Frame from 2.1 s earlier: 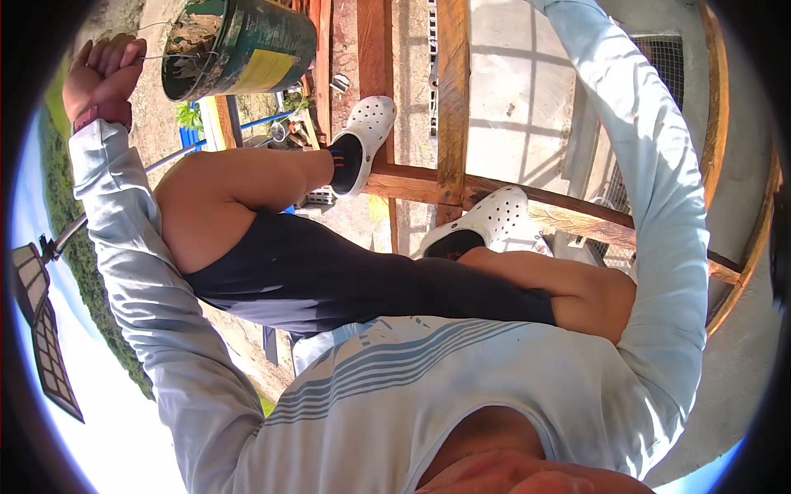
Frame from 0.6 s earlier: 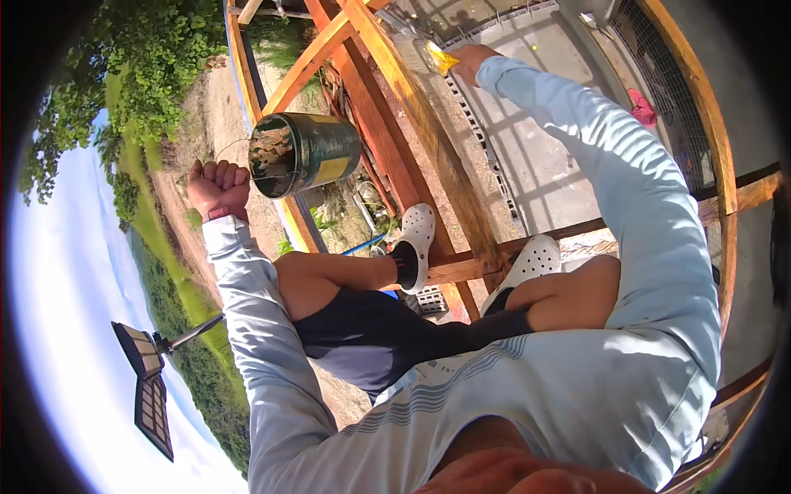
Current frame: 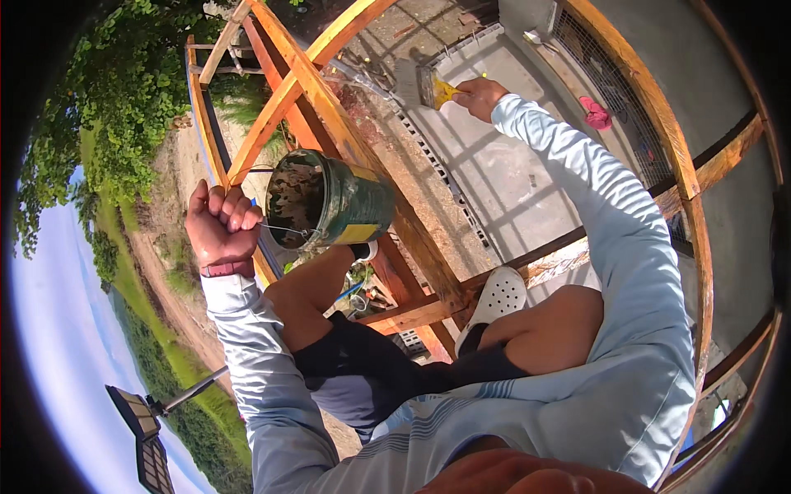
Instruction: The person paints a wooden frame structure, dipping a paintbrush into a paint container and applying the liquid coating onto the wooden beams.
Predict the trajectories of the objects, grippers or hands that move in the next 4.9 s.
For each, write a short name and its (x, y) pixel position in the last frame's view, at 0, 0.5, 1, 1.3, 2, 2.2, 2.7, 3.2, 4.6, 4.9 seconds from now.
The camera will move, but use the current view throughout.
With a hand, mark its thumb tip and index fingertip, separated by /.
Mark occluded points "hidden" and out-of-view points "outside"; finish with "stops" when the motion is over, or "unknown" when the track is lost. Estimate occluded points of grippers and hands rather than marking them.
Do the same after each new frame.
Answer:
green paint can with yellow label: (329, 200) (338, 163) (347, 197) (336, 165) (315, 160) (315, 159) (306, 161) (289, 169) (286, 232) (283, 226)
yellow-handled paintbrush: (435, 89) (372, 159) (378, 154) (382, 152) (386, 133) (379, 136) (369, 125) (367, 131) (398, 121) (433, 165)
left hand: (204, 181)/(212, 213) (297, 125)/(302, 168) (319, 108)/(329, 151) (310, 107)/(316, 151) (279, 110)/(286, 147) (270, 118)/(280, 148) (255, 119)/(262, 152) (243, 119)/(250, 153) (221, 248)/(227, 257) (220, 246)/(226, 253)
right hand: (455, 95)/(457, 91) (415, 142)/(413, 138) (396, 152)/(399, 148) (436, 135)/(413, 129) (450, 140)/(416, 123) (441, 139)/(405, 123) (439, 131)/(395, 114) (427, 135)/(394, 116) (421, 123)/(415, 116) (455, 168)/(451, 161)

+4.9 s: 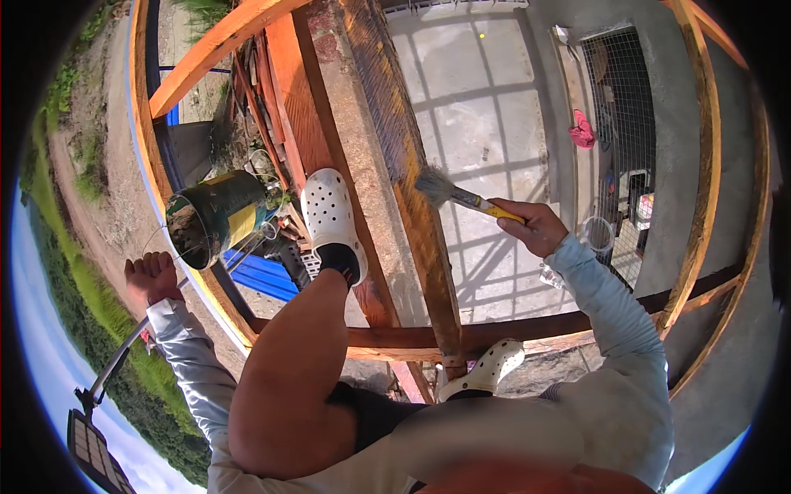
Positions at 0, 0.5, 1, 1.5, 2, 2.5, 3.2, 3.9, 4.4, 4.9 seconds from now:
green paint can with yellow label: (216, 217) (216, 215) (192, 234) (209, 226) (204, 244) (207, 236) (210, 239) (211, 212) (221, 183) (211, 203)
yellow-handled paintbrush: (470, 199) (501, 80) outside (602, 11) (643, 9) (398, 20) (402, 39) outside outside outside
left hand: (128, 258)/(140, 277) (128, 270)/(140, 287) (115, 276)/(126, 289) (127, 280)/(136, 290) (135, 289)/(143, 299) (133, 283)/(144, 292) (138, 279)/(148, 291) (128, 253)/(139, 268) (132, 226)/(143, 244) (128, 244)/(138, 260)
right hand: (503, 224)/(494, 203) (513, 13)/(506, 4) outside (596, 18)/(599, 18) (628, 18)/(627, 15) (423, 35)/(407, 17) (408, 52)/(399, 32) outside outside outside

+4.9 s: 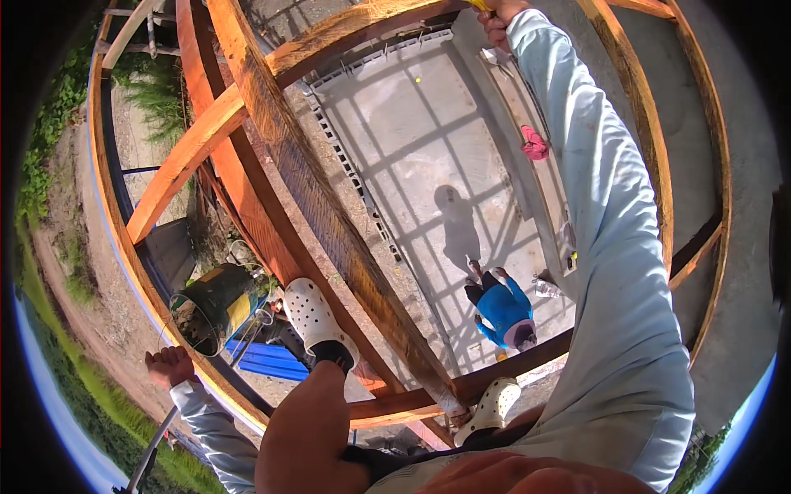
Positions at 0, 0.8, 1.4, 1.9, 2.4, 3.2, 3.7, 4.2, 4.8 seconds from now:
green paint can with yellow label: (214, 308) (214, 289) (226, 276) (215, 294) (213, 281) (208, 263) (382, 336) (461, 437) (427, 391)
yellow-handled paintbrush: (477, 4) hidden hidden (669, 36) (677, 152) (640, 289) (644, 297) (595, 278) (572, 268)
left hand: (147, 350)/(160, 364) (141, 332)/(148, 339) (147, 323)/(160, 337) (137, 337)/(150, 352) (132, 324)/(138, 326) (42, 336)/(44, 283) (172, 477)/outside (406, 438)/(398, 468) (550, 390)/(556, 368)
right hand: (476, 3)/(473, 14) (541, 31)/(545, 36) (583, 24)/(586, 23) (666, 53)/(670, 38) (691, 134)/(687, 122) (633, 309)/(637, 299) (629, 323)/(637, 312) (596, 305)/(601, 287) (587, 306)/(588, 287)

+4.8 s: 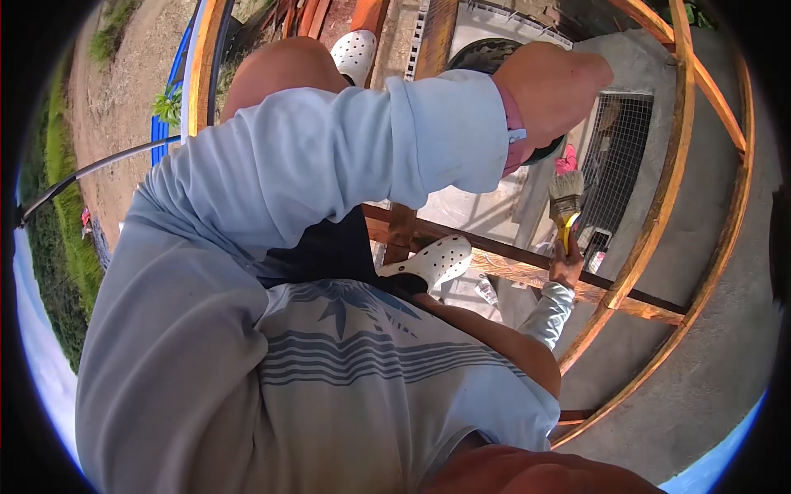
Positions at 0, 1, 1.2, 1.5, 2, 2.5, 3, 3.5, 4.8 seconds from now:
green paint can with yellow label: (488, 62) (530, 44) (497, 49) (464, 60) (448, 26) (464, 14) outside (184, 110) (182, 116)
yellow-handled paintbrush: (565, 210) (721, 188) (673, 146) (655, 117) (633, 110) (599, 155) (626, 365) (672, 303) hidden
left hand: (591, 93)/(589, 110) (629, 25)/(620, 27) outside/(555, 1) outside outside (525, 20)/(501, 50) outside (172, 93)/(185, 111) (122, 200)/(139, 197)
right hand: (561, 251)/(568, 240) (713, 213)/(700, 203) (650, 180)/(648, 166) (628, 149)/(627, 136) (609, 148)/(604, 143) (580, 184)/(579, 191) (607, 372)/(599, 379) (645, 312)/(642, 320) unknown

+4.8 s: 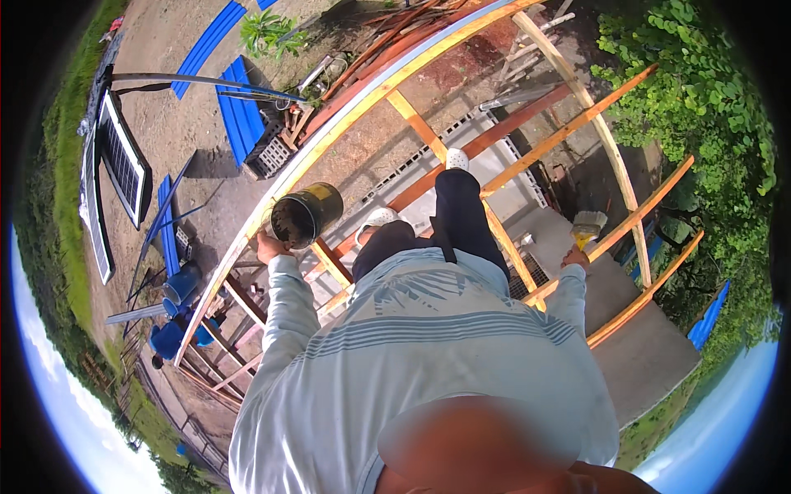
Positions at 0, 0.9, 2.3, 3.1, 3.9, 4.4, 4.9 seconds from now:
green paint can with yellow label: (307, 214) (355, 279) (380, 290) (365, 289) (355, 255) (352, 249) (350, 235)
yellow-handled paintbrush: (585, 231) (622, 125) outside (359, 83) (334, 128) (355, 99) (380, 70)
left hand: (260, 230)/(271, 234) (325, 312)/(335, 308) (375, 339)/(384, 334) (370, 302)/(375, 298) (365, 270)/(375, 263) (365, 262)/(375, 257) (363, 249)/(371, 243)
right hand: (574, 242)/(570, 248) (618, 137)/(618, 146) outside (361, 79)/(365, 73) (346, 127)/(348, 117) (289, 167)/(293, 157) (382, 60)/(382, 53)

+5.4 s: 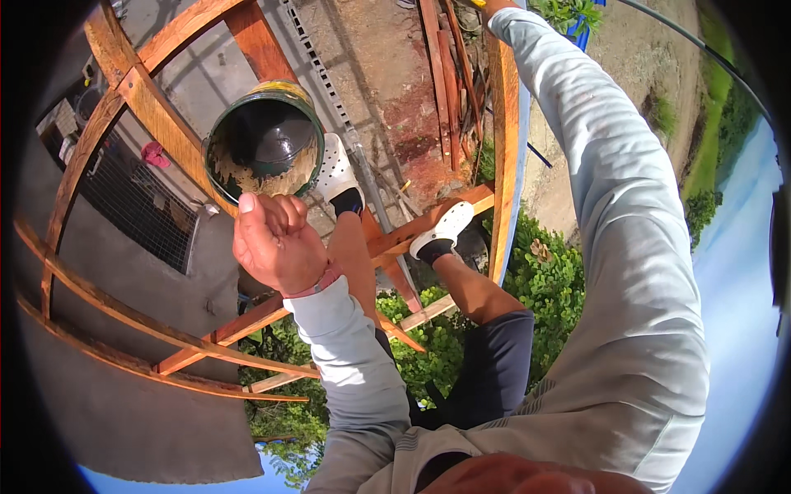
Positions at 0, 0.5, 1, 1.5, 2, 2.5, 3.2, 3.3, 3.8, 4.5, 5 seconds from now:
green paint can with yellow label: (266, 146) (262, 108) (274, 136) (252, 148) (255, 92) (263, 72) (333, 74) (330, 87) (318, 128) (392, 109) (396, 81)
yellow-handled paintbrush: (476, 4) (478, 80) (487, 63) (496, 47) (453, 15) outside outside outside outside (350, 53) (380, 42)
left hand: (240, 200)/(269, 236) (256, 149)/(281, 188) (270, 181)/(300, 218) (260, 162)/(292, 196) (265, 110)/(298, 138) (195, 170)/(238, 215) (244, 197)/(288, 237) (253, 210)/(294, 249) (285, 150)/(311, 190) (310, 66)/(351, 105) (303, 45)/(355, 93)
right hand: (488, 28)/(493, 24) (498, 101)/(499, 95) outside (515, 68)/(520, 67) (480, 33)/(465, 27) outside outside outside unknown

